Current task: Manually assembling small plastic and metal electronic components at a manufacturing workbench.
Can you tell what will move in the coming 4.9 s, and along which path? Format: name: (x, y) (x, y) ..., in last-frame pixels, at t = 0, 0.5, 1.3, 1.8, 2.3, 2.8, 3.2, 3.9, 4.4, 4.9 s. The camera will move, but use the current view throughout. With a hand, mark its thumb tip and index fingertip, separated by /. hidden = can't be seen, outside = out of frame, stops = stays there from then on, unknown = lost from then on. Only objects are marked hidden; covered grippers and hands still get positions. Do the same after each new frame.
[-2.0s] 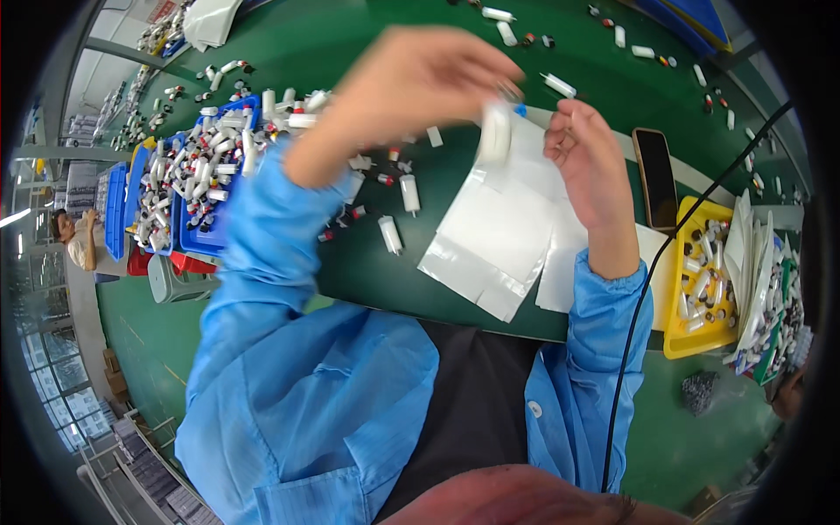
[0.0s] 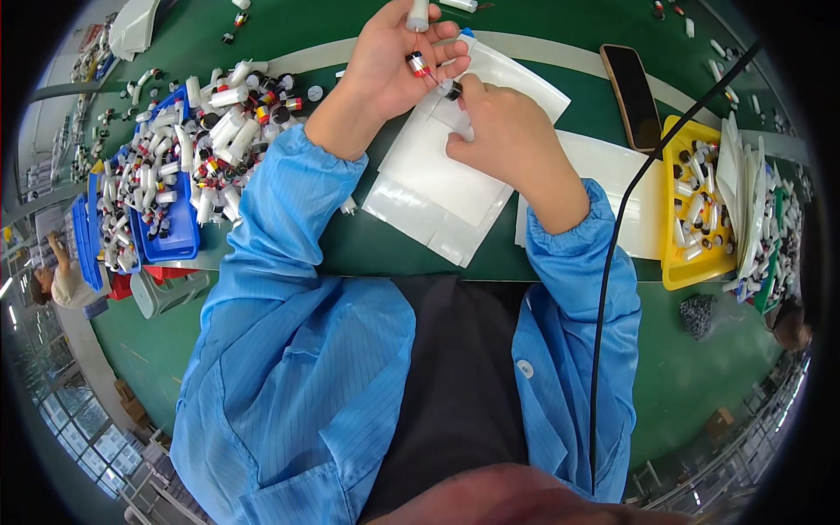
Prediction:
white tube component with red-banded part and black disc: (417, 60) (435, 42) (493, 25) (493, 27) (501, 29) (496, 12) outside hidden hidden hidden
white tube component with yellow-red part and black disc: hidden hidden hidden hidden hidden hidden hidden hidden (424, 24) (483, 45)
small white adhesive pad: (463, 127) (468, 49) (543, 30) (509, 41) (500, 44) (507, 45) hidden hidden hidden hidden
small white adhesive pad: hidden hidden hidden hidden hidden hidden hidden hidden (481, 129) (522, 8)
left hand: outside/(438, 13) outside (499, 21)/outside (498, 36)/(519, 10) (499, 51)/(527, 19) (505, 49)/(533, 19) outside outside outside outside
right hand: (463, 132)/(472, 100) (454, 79)/(491, 51) (505, 53)/(549, 40) (535, 48)/(525, 37) (517, 47)/(517, 39) (529, 46)/(525, 22) (490, 61)/(494, 58) (479, 134)/(487, 126) (481, 127)/(493, 113) (490, 59)/(528, 22)

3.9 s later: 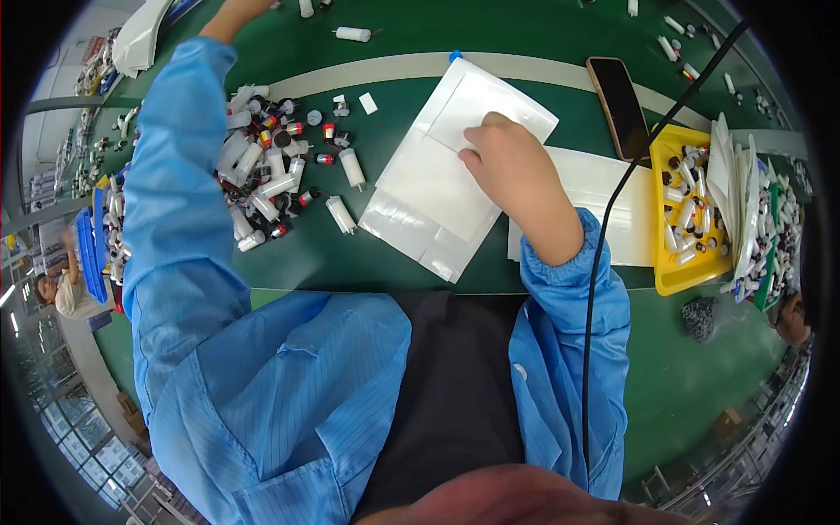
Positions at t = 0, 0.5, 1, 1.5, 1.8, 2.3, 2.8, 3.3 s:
white tube component with yellow-red part and black disc: hidden (414, 55) (471, 71) (494, 51) (487, 44) (491, 52) (496, 57) (498, 59)
small white adhesive pad: hidden (473, 150) (507, 32) (534, 33) (529, 37) (519, 65) (496, 73) (500, 72)
left hand: outside outside (451, 23)/(488, 10) (487, 51)/(489, 12) (478, 40)/(478, 7) (482, 51)/(495, 17) (490, 65)/(503, 33) (491, 70)/(506, 35)
right hand: (471, 154)/(479, 146) (473, 148)/(484, 134) (478, 84)/(513, 46) (508, 75)/(535, 46) (498, 83)/(533, 55) (536, 81)/(543, 64) (516, 79)/(517, 65) (517, 72)/(519, 65)

